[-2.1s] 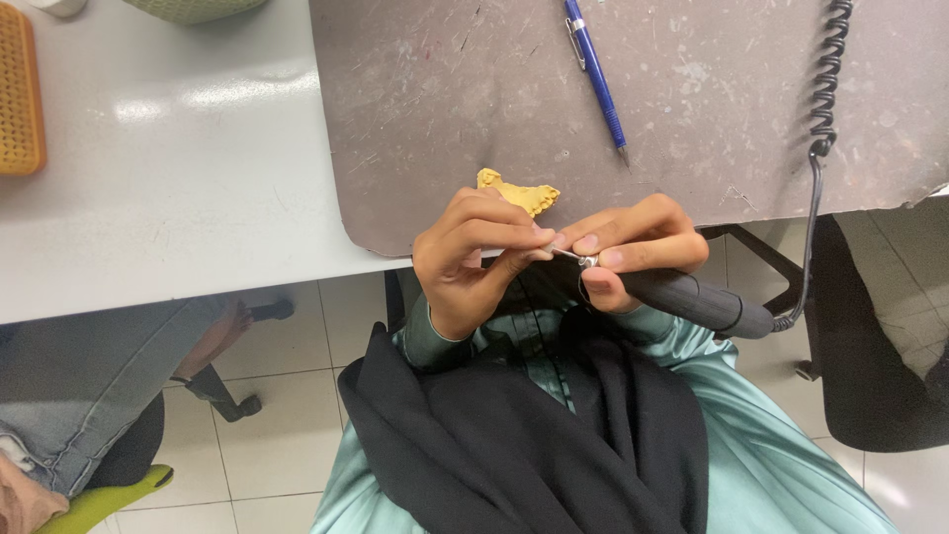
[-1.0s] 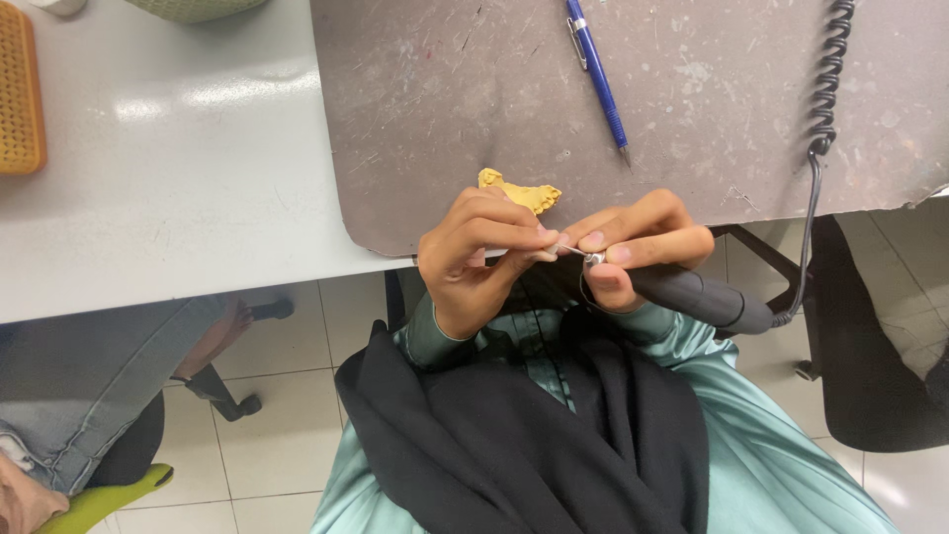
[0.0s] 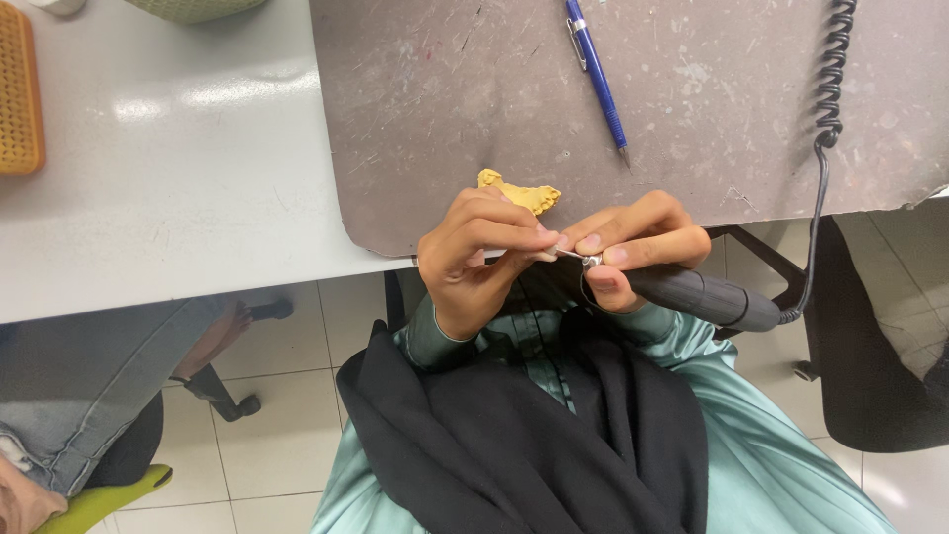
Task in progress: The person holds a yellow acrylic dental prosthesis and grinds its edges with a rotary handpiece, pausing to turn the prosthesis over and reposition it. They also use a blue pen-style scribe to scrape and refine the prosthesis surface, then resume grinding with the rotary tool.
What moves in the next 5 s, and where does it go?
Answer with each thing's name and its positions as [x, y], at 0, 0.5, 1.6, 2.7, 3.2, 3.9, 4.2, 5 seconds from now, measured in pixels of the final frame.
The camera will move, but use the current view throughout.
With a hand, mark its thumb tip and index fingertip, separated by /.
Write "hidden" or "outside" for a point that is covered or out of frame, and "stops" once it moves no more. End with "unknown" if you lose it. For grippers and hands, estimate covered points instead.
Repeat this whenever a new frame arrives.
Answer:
black rotary handpiece: [692, 294] [699, 290] [694, 289] [696, 290] [695, 294] [701, 287] [698, 285] [712, 276]
small white tooth crown: [550, 248] [554, 244] [552, 236] [550, 235] [552, 241] [561, 234] [559, 232] [571, 227]
left hand: [554, 249]/[542, 232] [558, 245]/[547, 228] [556, 239]/[541, 222] [557, 238]/[542, 220] [559, 242]/[543, 225] [563, 234]/[548, 219] [562, 231]/[547, 216] [575, 234]/[560, 213]
right hand: [600, 270]/[627, 246] [605, 264]/[629, 244] [598, 257]/[629, 236] [594, 261]/[624, 241] [600, 263]/[627, 244] [603, 259]/[632, 236] [603, 254]/[632, 233] [626, 250]/[650, 226]

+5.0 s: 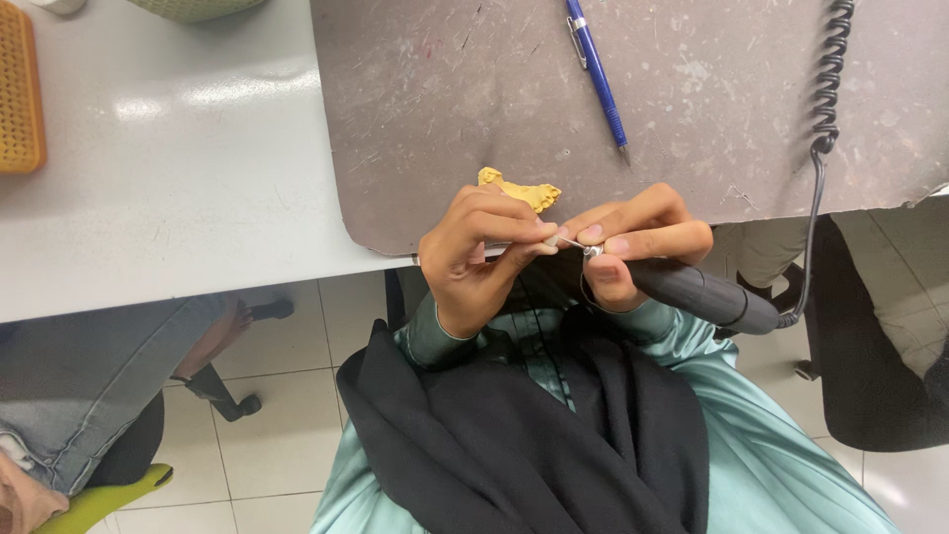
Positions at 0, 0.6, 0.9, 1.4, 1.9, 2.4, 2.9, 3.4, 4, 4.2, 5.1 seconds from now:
black rotary handpiece: [691, 289] [700, 293] [699, 295] [698, 291] [699, 283] [708, 274] [692, 284] [849, 152] [754, 61] [748, 55] [766, 70]
small white tooth crown: [550, 239] [559, 239] [559, 240] [561, 238] [562, 234] [566, 222] [569, 206] [569, 216] [570, 227] [571, 221] hidden
left hand: [555, 245]/[539, 225] [564, 244]/[547, 226] [566, 245]/[549, 228] [569, 244]/[546, 227] [571, 245]/[545, 225] [573, 232]/[547, 208] [577, 216]/[561, 198] [576, 191]/[560, 170] [587, 234]/[554, 219] [583, 229]/[554, 211] [587, 232]/[574, 222]
right hand: [605, 261]/[630, 238] [603, 264]/[632, 243] [606, 266]/[632, 243] [608, 261]/[636, 240] [605, 261]/[633, 238] [646, 259]/[657, 229] [615, 253]/[640, 220] [702, 163]/[721, 151] [733, 113]/[786, 27] [728, 112]/[783, 29] [741, 222]/[763, 166]

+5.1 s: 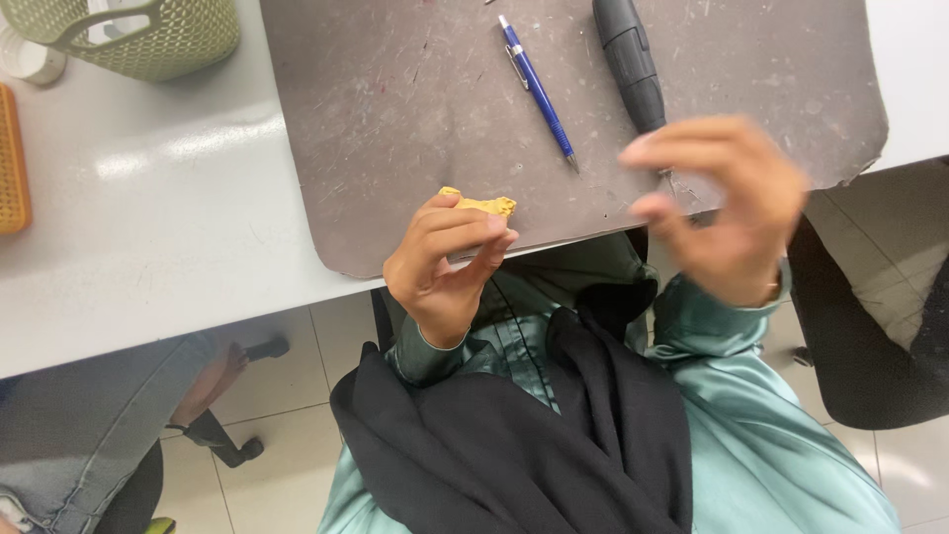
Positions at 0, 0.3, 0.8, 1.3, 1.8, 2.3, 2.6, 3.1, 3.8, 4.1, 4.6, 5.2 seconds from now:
yellow dental arch model: [479, 206] [479, 206] [479, 206] [479, 206] [479, 206] [481, 216] [485, 218] [487, 214] [489, 221] [490, 219] [490, 222] [493, 250]
small white tooth crown: hidden hidden hidden hidden hidden [507, 214] [504, 216] [498, 218] [490, 221] [490, 221] [486, 222] [488, 247]
left hand: [510, 232]/[490, 224] [511, 238]/[498, 220] [513, 237]/[509, 211] [521, 232]/[510, 218] [512, 222]/[500, 210] [491, 243]/[479, 204] [500, 243]/[472, 193] [509, 241]/[479, 195] [501, 236]/[462, 204] [500, 235]/[462, 204] [500, 245]/[464, 212] [498, 278]/[476, 239]
right hand: [633, 207]/[647, 157] [496, 244]/[504, 216] [520, 230]/[523, 219] [519, 233]/[531, 216] [525, 212]/[524, 202] [516, 218]/[519, 206] [511, 208]/[506, 197] [514, 215]/[508, 205] [495, 231]/[500, 197] [495, 230]/[496, 202] [494, 233]/[496, 188] [500, 263]/[524, 214]

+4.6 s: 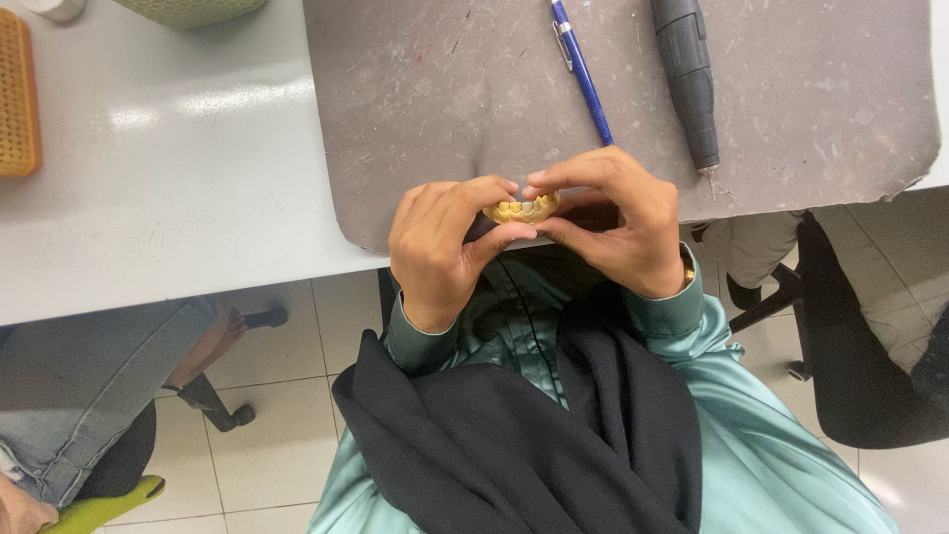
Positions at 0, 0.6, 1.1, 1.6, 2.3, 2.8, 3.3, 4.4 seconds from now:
yellow dental arch model: [520, 208] [521, 237] [538, 250] [542, 257] [534, 272] [529, 274] [530, 261] [552, 307]
small white tooth crown: [526, 206] [528, 231] hidden hidden [533, 285] hidden hidden [552, 332]
left hand: [538, 231]/[504, 194] [534, 264]/[517, 222] [543, 269]/[524, 243] [546, 278]/[530, 253] [566, 298]/[518, 281] [560, 292]/[522, 289] [564, 277]/[524, 271] [553, 340]/[563, 268]
right hand: [532, 218]/[542, 172] [537, 249]/[569, 200] [522, 254]/[524, 249] [529, 272]/[519, 257] [538, 269]/[559, 259] [526, 276]/[532, 280] [537, 260]/[534, 259] [570, 328]/[585, 334]

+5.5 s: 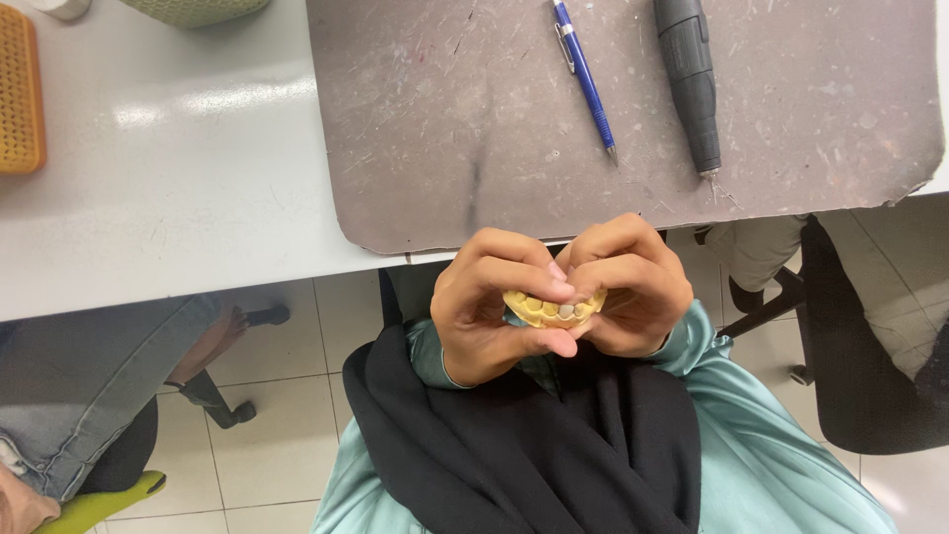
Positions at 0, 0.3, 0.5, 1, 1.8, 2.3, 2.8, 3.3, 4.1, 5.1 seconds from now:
black rotary handpiece: [688, 73] [688, 73] [688, 73] [688, 73] [688, 73] [688, 73] [688, 73] [693, 58] [690, 208] [648, 294]
yellow dental arch model: [555, 309] [555, 311] [558, 311] [566, 290] [553, 243] [528, 266] [497, 248] [500, 262] [497, 251] [519, 261]
small white tooth crown: [566, 310] [565, 313] [567, 314] [563, 284] [569, 240] [544, 274] [504, 245] [524, 255] [516, 235] [531, 237]
left hand: [572, 354]/[556, 287] [575, 359]/[559, 291] [569, 363]/[560, 292] [548, 311]/[539, 267] [536, 300]/[538, 198] [546, 283]/[544, 223] [499, 242]/[491, 211] [515, 257]/[484, 233] [523, 244]/[466, 230] [529, 240]/[498, 240]
right hand: [564, 328]/[570, 281] [568, 336]/[569, 284] [561, 341]/[573, 287] [552, 340]/[582, 275] [583, 313]/[583, 242] [552, 315]/[546, 270] [590, 310]/[586, 281] [674, 107]/[717, 54] [637, 241]/[613, 195] [555, 276]/[595, 258]

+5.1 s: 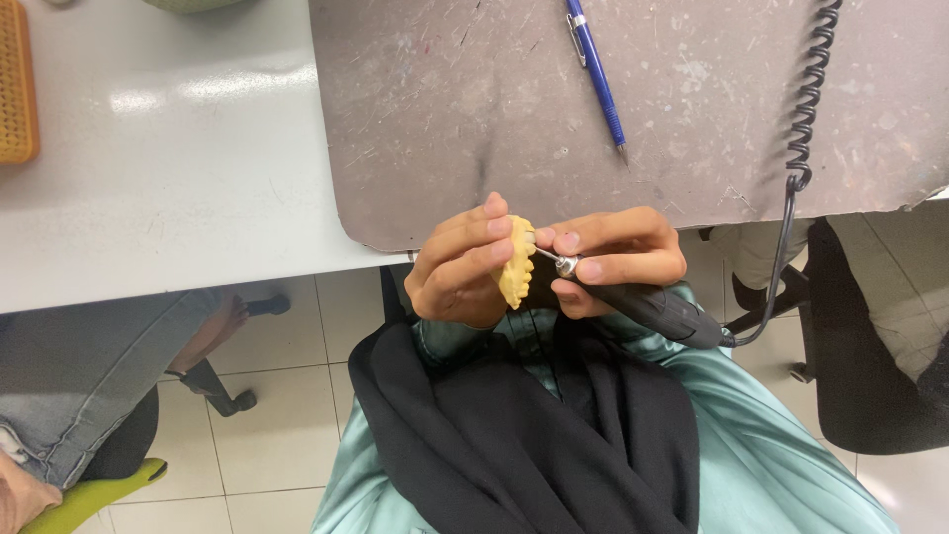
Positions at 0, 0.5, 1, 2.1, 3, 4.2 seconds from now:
black rotary handpiece: [647, 304] [651, 303] [662, 314] [652, 337] stops
yellow dental arch model: [516, 261] [495, 236] [497, 257] [512, 261] stops
left hand: [527, 240]/[495, 240] [514, 235]/[500, 205] [519, 264]/[480, 235] [539, 255]/[499, 260] stops
right hand: [553, 276]/[593, 260] [564, 294]/[597, 265] [562, 277]/[587, 261] [552, 283]/[580, 279] stops

